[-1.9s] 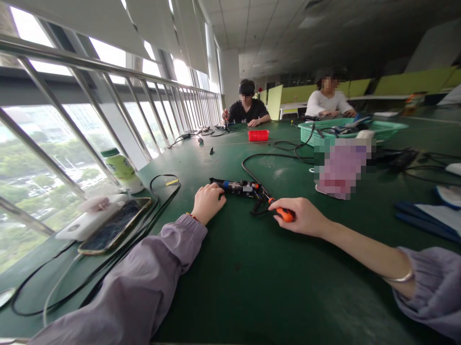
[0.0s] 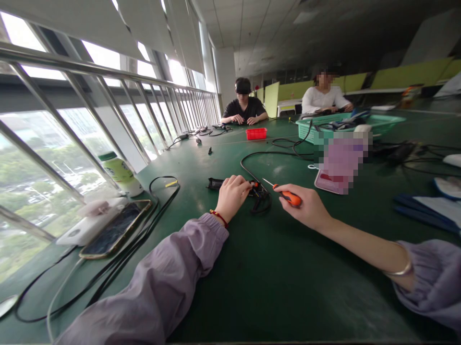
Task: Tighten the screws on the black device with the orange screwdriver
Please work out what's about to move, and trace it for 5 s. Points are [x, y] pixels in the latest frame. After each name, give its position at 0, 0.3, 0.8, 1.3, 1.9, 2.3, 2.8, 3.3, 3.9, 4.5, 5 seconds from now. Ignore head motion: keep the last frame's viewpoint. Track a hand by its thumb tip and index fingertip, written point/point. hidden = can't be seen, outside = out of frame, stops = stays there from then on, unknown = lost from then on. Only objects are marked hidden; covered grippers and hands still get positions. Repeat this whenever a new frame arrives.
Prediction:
left hand: [251, 189]/[250, 190] [251, 190]/[251, 191] [240, 192]/[234, 176] [241, 193]/[233, 183] [245, 199]/[237, 188] [245, 200]/[237, 189] [244, 198]/[236, 189] stops
right hand: [282, 201]/[275, 194] [283, 198]/[277, 188] [283, 203]/[281, 198] [281, 201]/[279, 198] [292, 192]/[298, 180] [294, 192]/[297, 179] [292, 198]/[295, 181] [290, 199]/[292, 182] [291, 197]/[293, 181] [298, 195]/[297, 180] [295, 196]/[291, 187]

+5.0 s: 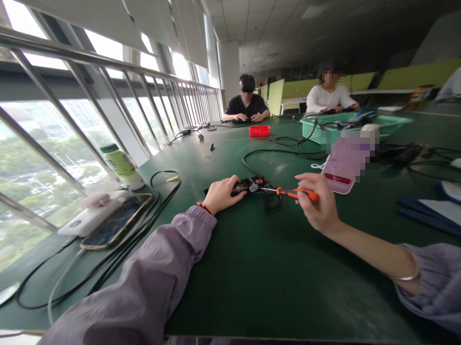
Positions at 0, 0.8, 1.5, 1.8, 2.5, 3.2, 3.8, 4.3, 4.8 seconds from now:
right hand: [299, 194]/[295, 184] [294, 197]/[291, 188] [297, 195]/[297, 181] [297, 195]/[300, 178] [294, 194]/[292, 186] [294, 193]/[293, 186] [293, 196]/[295, 183] stops

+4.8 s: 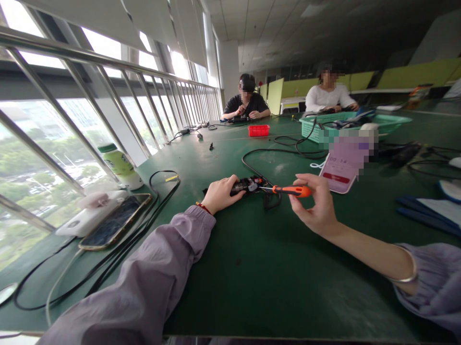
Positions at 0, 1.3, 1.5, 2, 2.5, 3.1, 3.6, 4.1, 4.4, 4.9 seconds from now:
right hand: [291, 197]/[295, 180] [287, 200]/[285, 189] [289, 199]/[289, 184] [288, 199]/[287, 189] [291, 196]/[292, 183] [291, 194]/[292, 183] [291, 194]/[294, 180] [293, 189]/[295, 179] [292, 192]/[296, 180] [288, 198]/[289, 189]

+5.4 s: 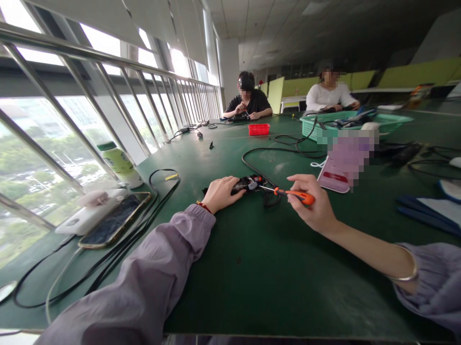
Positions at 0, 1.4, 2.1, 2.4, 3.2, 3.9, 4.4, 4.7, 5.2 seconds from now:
orange and black screwdriver: [287, 194] [273, 213] [274, 212] [274, 216] [272, 220] [272, 221] [282, 203] [285, 198] [287, 197]
black corded device with exposed internals: [235, 185] [177, 174] [182, 171] [214, 176] [240, 185] [240, 185] [241, 185] [244, 182] [243, 182]
left hand: [244, 191]/[239, 185] [181, 178]/[180, 170] [188, 175]/[186, 166] [219, 180]/[221, 172] [201, 177]/[206, 174] [209, 195]/[212, 197] [225, 192]/[228, 195] [218, 187]/[221, 190] [250, 201]/[251, 202]
right hand: [289, 196]/[287, 185] [275, 225]/[266, 220] [274, 225]/[265, 219] [274, 229]/[267, 225] [273, 234]/[264, 229] [273, 233]/[265, 228] [277, 210]/[274, 206] [280, 203]/[281, 204] [281, 202]/[281, 204]

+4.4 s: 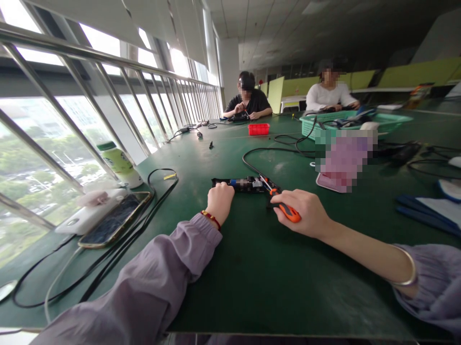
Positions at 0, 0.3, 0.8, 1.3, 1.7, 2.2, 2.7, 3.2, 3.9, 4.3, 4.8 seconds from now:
orange and black screwdriver: [281, 203] [284, 198] [286, 197] [288, 197] [281, 205] [280, 208] [279, 208] [278, 210] [278, 206] [289, 188] [276, 197]
left hand: [225, 193]/[227, 195] [217, 187]/[220, 190] [249, 201]/[250, 202] [242, 185]/[247, 184] [241, 186]/[246, 182] [244, 187]/[247, 185] [242, 186]/[245, 183] [249, 190]/[254, 187] [253, 195]/[256, 193] [243, 193]/[241, 176] [245, 190]/[238, 177]
right hand: [276, 210]/[272, 206] [279, 203]/[280, 204] [280, 202]/[280, 204] [282, 203]/[282, 205] [276, 213]/[275, 211] [275, 218]/[274, 214] [274, 219]/[274, 215] [274, 220]/[273, 216] [276, 215]/[272, 207] [289, 198]/[287, 189] [280, 206]/[274, 197]

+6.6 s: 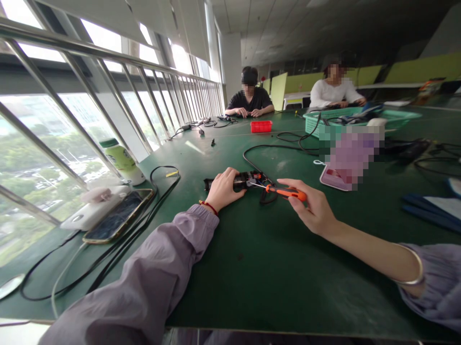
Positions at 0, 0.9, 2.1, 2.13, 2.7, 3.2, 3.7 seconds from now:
orange and black screwdriver: [279, 191] [281, 199] stops
right hand: [289, 198]/[280, 185] [286, 205]/[283, 192] [287, 206]/[282, 191] [288, 207]/[283, 191] [284, 208]/[277, 196] stops

